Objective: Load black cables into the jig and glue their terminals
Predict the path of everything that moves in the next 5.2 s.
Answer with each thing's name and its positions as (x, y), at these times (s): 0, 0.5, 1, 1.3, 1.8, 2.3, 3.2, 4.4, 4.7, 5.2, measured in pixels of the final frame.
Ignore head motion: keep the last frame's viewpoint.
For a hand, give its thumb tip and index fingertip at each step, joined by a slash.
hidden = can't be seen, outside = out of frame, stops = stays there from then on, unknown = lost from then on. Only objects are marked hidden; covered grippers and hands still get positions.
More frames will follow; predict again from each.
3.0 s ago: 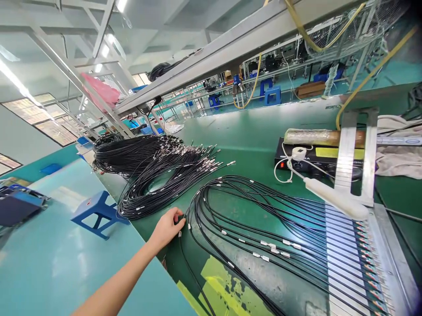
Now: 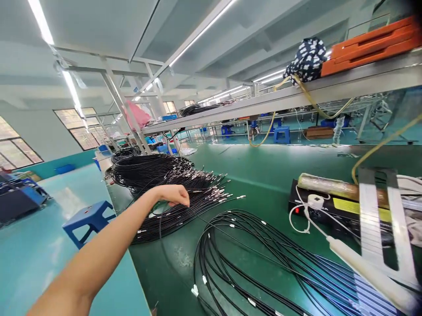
black cable with metal terminal: (162, 219) (153, 238) hidden hidden hidden hidden hidden hidden hidden hidden
black cable with metal terminal: hidden hidden hidden hidden (238, 301) (245, 290) stops
black cable with metal terminal: hidden hidden hidden hidden (221, 294) (221, 294) (221, 294) (221, 294) (221, 294) (235, 270)
left hand: (191, 192)/(191, 193) (156, 184)/(157, 181) (186, 225)/(180, 224) (260, 281)/(261, 277) outside outside outside outside outside unknown

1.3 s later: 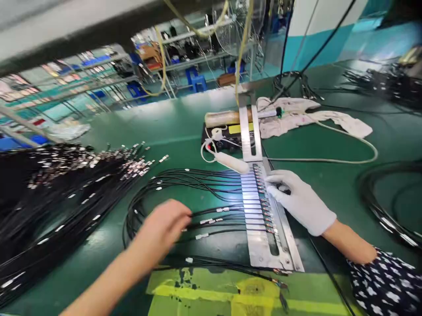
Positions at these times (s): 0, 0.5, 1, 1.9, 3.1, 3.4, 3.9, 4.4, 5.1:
black cable with metal terminal: hidden (165, 245) (172, 233) (172, 235) (172, 235) (172, 235) (172, 235) hidden hidden
black cable with metal terminal: hidden hidden hidden (179, 247) (183, 243) (179, 244) (196, 235) stops
black cable with metal terminal: hidden (149, 254) (149, 254) (149, 254) (149, 254) (149, 254) (154, 228) (159, 204) (167, 193)
left hand: (177, 219)/(179, 216) (231, 243)/(245, 242) (230, 232)/(253, 232) (233, 257)/(242, 260) (231, 248)/(247, 240) (230, 244)/(248, 238) unknown
right hand: (269, 187)/(263, 184) (293, 216)/(286, 212) (291, 215)/(283, 212) (294, 219)/(286, 218) (292, 217)/(285, 217) (292, 217)/(286, 216) (292, 219)/(285, 218) (289, 179)/(285, 179) (285, 183)/(280, 182)

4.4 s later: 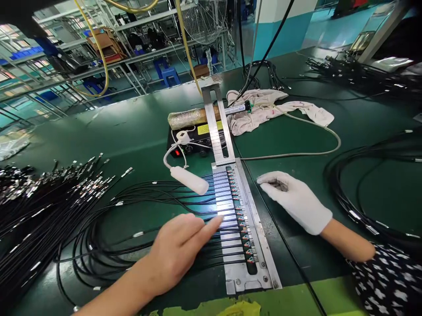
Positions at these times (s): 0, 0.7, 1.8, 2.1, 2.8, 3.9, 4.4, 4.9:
white glue tube with black nozzle: (236, 108) (236, 108) (236, 108) (236, 108) (236, 108) (236, 108) (230, 111) (244, 123)
black cable with metal terminal: (105, 248) (127, 222) (133, 222) (133, 221) hidden hidden hidden hidden
left hand: (203, 234)/(217, 220) (204, 208)/(219, 204) (208, 207)/(221, 203) (206, 207)/(221, 201) (213, 168)/(211, 165) (210, 169)/(210, 174) (152, 140)/(160, 147) (188, 119)/(186, 114)
right hand: (262, 185)/(259, 184) (259, 188)/(255, 187) (259, 189)/(255, 188) (259, 189)/(254, 188) (248, 190)/(245, 178) (241, 196)/(234, 184) (227, 108)/(225, 116) unknown

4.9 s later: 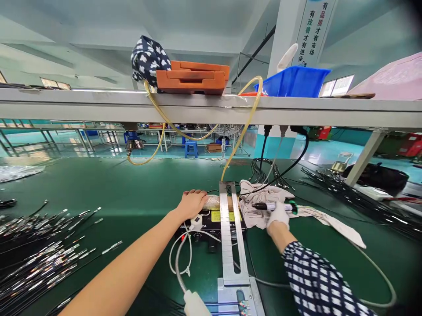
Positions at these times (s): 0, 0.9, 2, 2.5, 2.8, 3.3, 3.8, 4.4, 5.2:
white glue tube with black nozzle: (265, 224) (332, 312) outside outside outside outside outside outside outside
left hand: (209, 202)/(208, 196) (228, 308)/(230, 278) outside stops

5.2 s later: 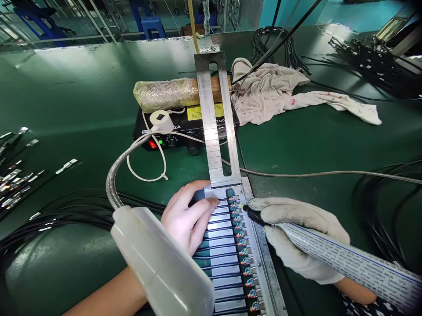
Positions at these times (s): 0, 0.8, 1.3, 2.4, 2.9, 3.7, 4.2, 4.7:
white glue tube with black nozzle: (338, 257) (339, 260) (333, 251) (339, 273) (337, 272) (343, 280) (341, 282) (340, 286)
right hand: (262, 225)/(263, 216) (266, 231)/(267, 220) (265, 223)/(264, 215) (271, 240)/(270, 228) (272, 241)/(270, 229) (283, 244)/(278, 231) (274, 247)/(275, 236) (279, 252)/(276, 241)

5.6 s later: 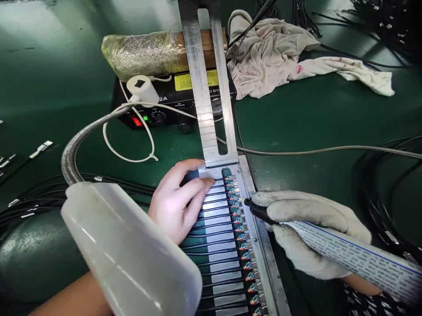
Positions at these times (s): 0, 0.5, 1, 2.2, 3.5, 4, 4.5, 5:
white glue tube with black nozzle: (340, 250) (341, 252) (364, 277) (354, 274) (355, 271) (354, 290) stops
right hand: (271, 221)/(271, 209) (271, 222)/(271, 211) (289, 237)/(286, 224) (279, 239)/(278, 228) (285, 236)/(284, 221) (283, 251)/(281, 237) (289, 252)/(281, 241) (290, 252)/(283, 240)

